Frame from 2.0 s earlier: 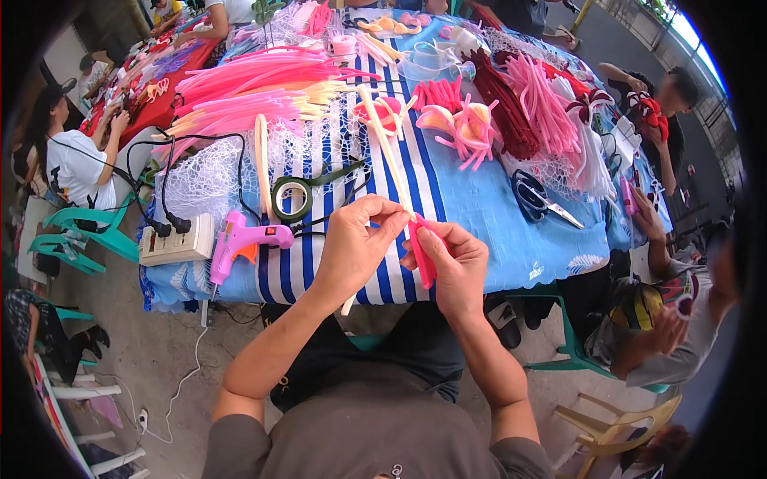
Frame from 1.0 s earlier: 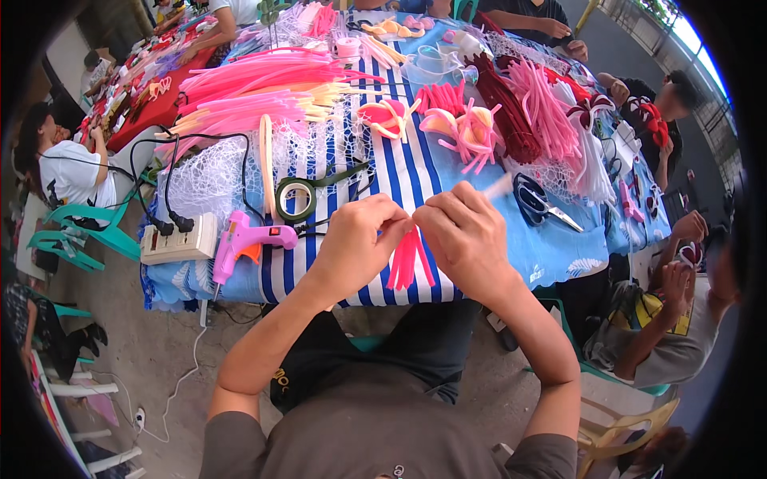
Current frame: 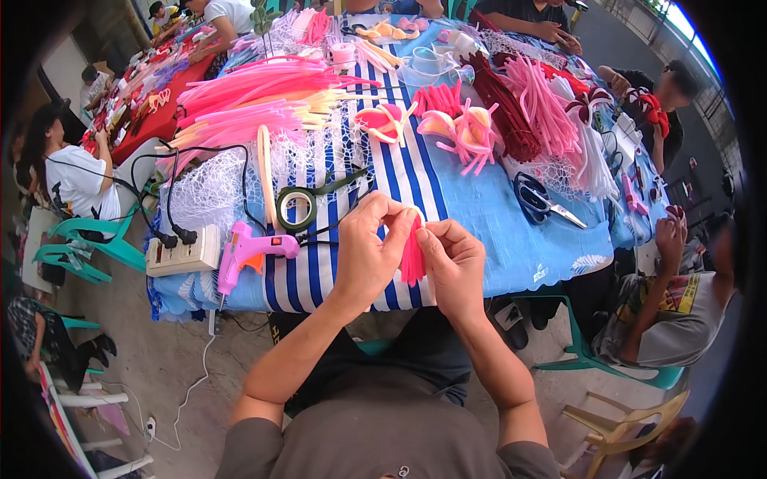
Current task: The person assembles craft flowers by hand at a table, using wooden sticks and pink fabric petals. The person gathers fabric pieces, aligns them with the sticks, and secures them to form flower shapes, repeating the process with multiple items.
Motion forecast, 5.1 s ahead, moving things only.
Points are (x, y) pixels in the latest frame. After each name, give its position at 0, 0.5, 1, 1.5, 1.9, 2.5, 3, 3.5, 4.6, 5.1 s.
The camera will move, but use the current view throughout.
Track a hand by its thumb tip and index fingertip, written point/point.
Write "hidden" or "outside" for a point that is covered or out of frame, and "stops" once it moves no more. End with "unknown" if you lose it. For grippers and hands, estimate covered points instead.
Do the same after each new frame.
pink and cream pipe-cleaner petal: (413, 250) (412, 242) (411, 237) (396, 253) (408, 251) (416, 250) stops
left hand: (409, 215)/(404, 217) (404, 229)/(408, 215) (405, 225)/(396, 199) (369, 278)/(379, 249) (409, 308)/(396, 260) (412, 306)/(399, 258) (414, 305)/(399, 258) (418, 306)/(414, 252) (436, 313)/(428, 248) (439, 310)/(430, 248)
right hand: (422, 231)/(417, 233) (421, 224)/(416, 227) (412, 223)/(411, 228) (397, 243)/(399, 242) (416, 251)/(405, 240) (448, 235)/(444, 218) (439, 272)/(426, 252) (441, 272)/(427, 254) (454, 253)/(455, 247) (446, 248)/(449, 242)

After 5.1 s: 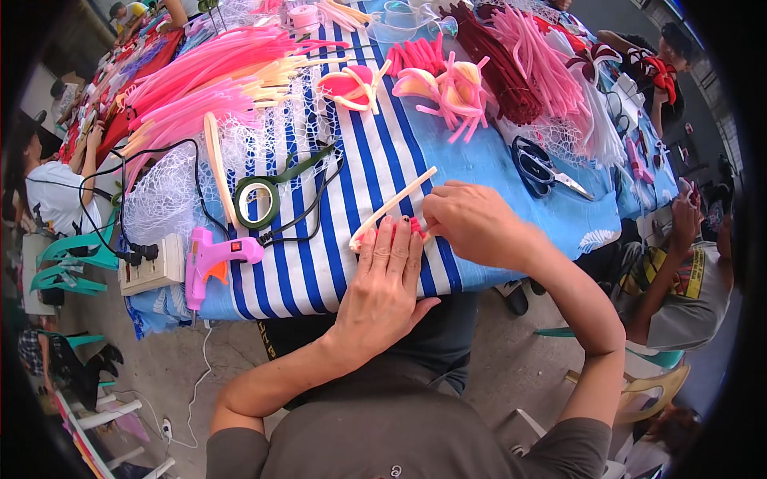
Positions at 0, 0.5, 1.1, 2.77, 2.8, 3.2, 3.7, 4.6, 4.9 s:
pink and cream pipe-cleaner petal: (398, 230) (395, 228) (400, 232) (394, 231) (394, 231) (392, 232) (388, 235) (351, 182) (351, 181)
left hand: (431, 301)/(417, 233) (430, 300)/(420, 232) (426, 298)/(418, 234) (429, 295)/(415, 226) (430, 295)/(415, 226) (429, 296)/(414, 227) (357, 249)/(329, 194) (394, 178)/(392, 185) (393, 182)/(390, 195)
right hand: (436, 230)/(439, 223) (415, 193)/(418, 188) (439, 226)/(434, 212) (427, 233)/(428, 222) (427, 233)/(428, 222) (427, 229)/(428, 223) (427, 227)/(431, 218) (411, 195)/(413, 195) (413, 195)/(413, 196)

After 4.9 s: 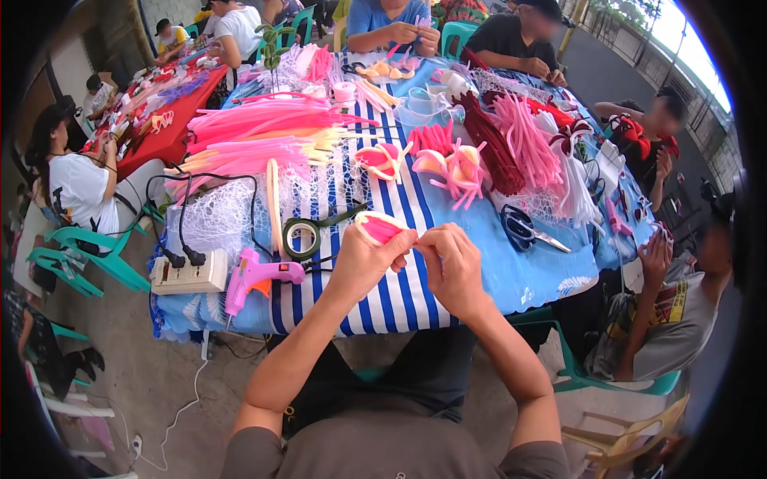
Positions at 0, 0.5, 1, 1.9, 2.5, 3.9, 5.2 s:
pink and cream pipe-cleaner petal: (382, 229) (382, 228) (384, 227) (399, 221) (399, 219) (389, 287) (393, 255)
left hand: (412, 231)/(409, 242) (411, 229)/(409, 240) (414, 226)/(412, 238) (370, 197)/(364, 208) (389, 207)/(366, 214) (407, 274)/(406, 276) (395, 257)/(392, 266)
right hand: (425, 243)/(426, 242) (421, 247)/(419, 233) (424, 244)/(421, 235) (432, 231)/(435, 230) (425, 233)/(429, 231) (426, 276)/(424, 268) (445, 252)/(450, 242)

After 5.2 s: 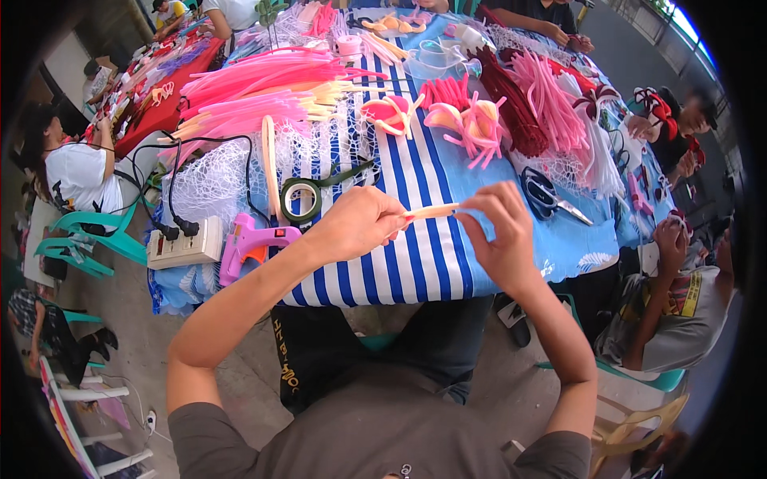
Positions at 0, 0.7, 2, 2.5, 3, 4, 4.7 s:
pink and cream pipe-cleaner petal: (401, 218) (402, 211) (407, 200) (406, 198) (414, 230) (401, 206) (406, 217)
left hand: (403, 219)/(401, 230) (400, 215)/(400, 226) (396, 203)/(401, 204) (401, 207)/(404, 206) (398, 236)/(409, 232) (408, 206)/(416, 215) (415, 218)/(422, 226)
right hand: (459, 216)/(465, 205) (438, 224)/(443, 226) (428, 203)/(428, 202) (415, 206)/(406, 210) (438, 227)/(435, 229) (430, 220)/(423, 213) (455, 236)/(447, 221)

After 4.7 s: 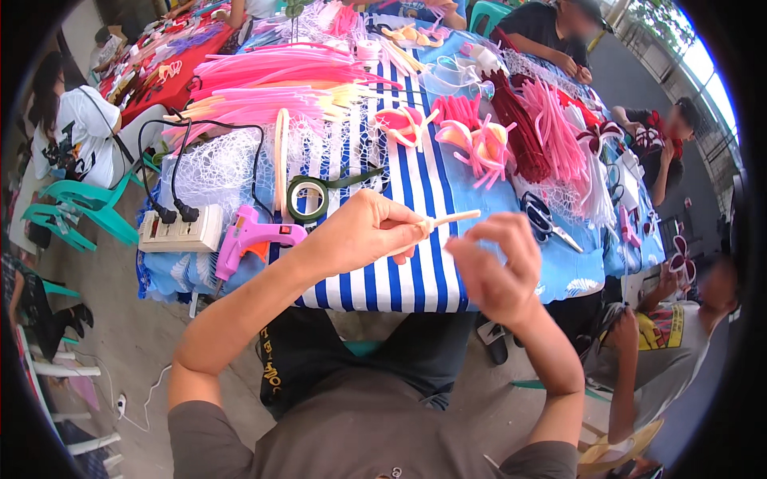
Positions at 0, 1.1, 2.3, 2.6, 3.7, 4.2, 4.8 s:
pink and cream pipe-cleaner petal: (415, 228) (433, 243) (436, 237) (445, 239) (413, 206) (407, 106) (442, 131)
left hand: (424, 229)/(428, 238) (423, 242)/(421, 240) (430, 240)/(423, 245) (424, 247)/(433, 237) (411, 208)/(407, 200) (406, 98)/(391, 94) (441, 111)/(417, 116)
right hand: (461, 250)/(458, 236) (438, 248)/(439, 242) (444, 244)/(446, 237) (447, 245)/(451, 251) (439, 215)/(433, 210) (432, 120)/(429, 130) (431, 136)/(433, 155)

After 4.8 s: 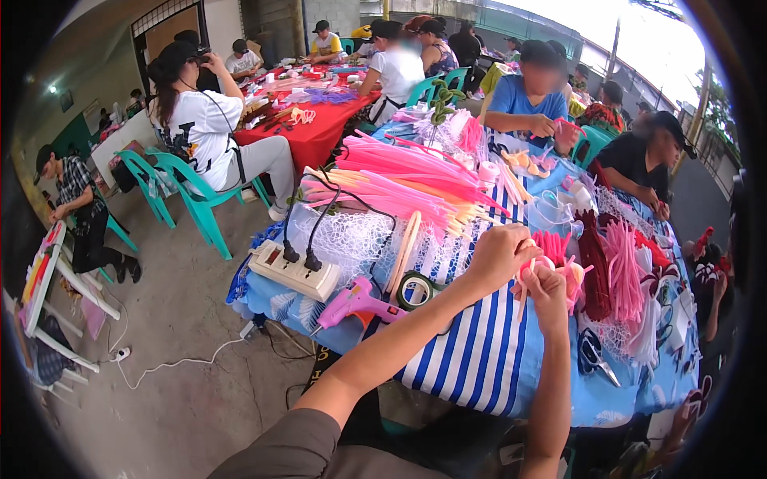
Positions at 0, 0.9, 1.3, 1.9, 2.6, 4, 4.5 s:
pink and cream pipe-cleaner petal: (536, 266) (525, 259) (522, 263) (519, 274) (521, 278) (526, 270) (521, 274)
left hand: (539, 249)/(521, 249) (524, 264)/(519, 260) (530, 259)/(526, 253) (528, 267)/(526, 259) (526, 273)/(525, 268) stops
right hand: (526, 268)/(523, 284) (525, 269)/(521, 285) (520, 271)/(516, 288) (519, 273)/(513, 286) (517, 276)/(510, 291) (515, 278)/(511, 289) (509, 284)/(507, 296)

